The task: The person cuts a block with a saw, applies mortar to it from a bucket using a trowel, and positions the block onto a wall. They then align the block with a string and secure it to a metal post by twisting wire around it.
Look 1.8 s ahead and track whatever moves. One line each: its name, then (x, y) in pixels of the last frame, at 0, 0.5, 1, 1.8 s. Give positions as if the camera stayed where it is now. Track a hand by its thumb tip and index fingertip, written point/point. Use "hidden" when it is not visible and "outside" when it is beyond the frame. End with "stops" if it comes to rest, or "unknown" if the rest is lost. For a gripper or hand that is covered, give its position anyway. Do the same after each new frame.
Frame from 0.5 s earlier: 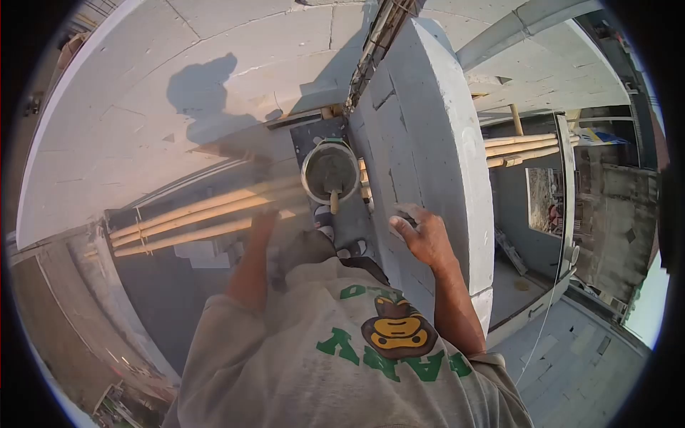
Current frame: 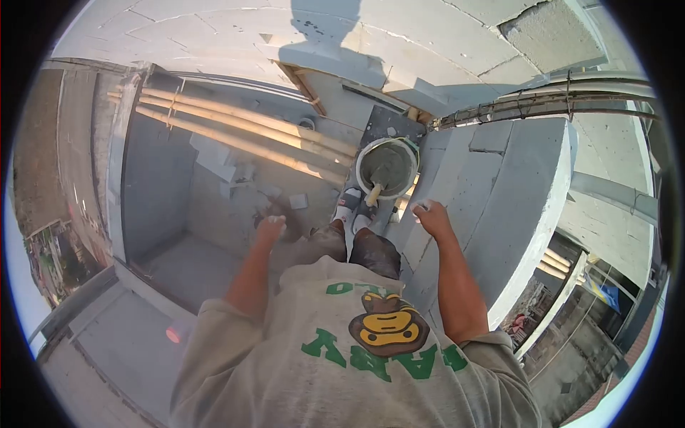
left hand: (283, 218)/(282, 223) (288, 216)/(290, 219) (292, 264)/(290, 271) (276, 247)/(278, 251)
right hand: (413, 206)/(415, 206) (410, 191)/(417, 192) (402, 140)/(412, 129) (376, 162)/(383, 164)

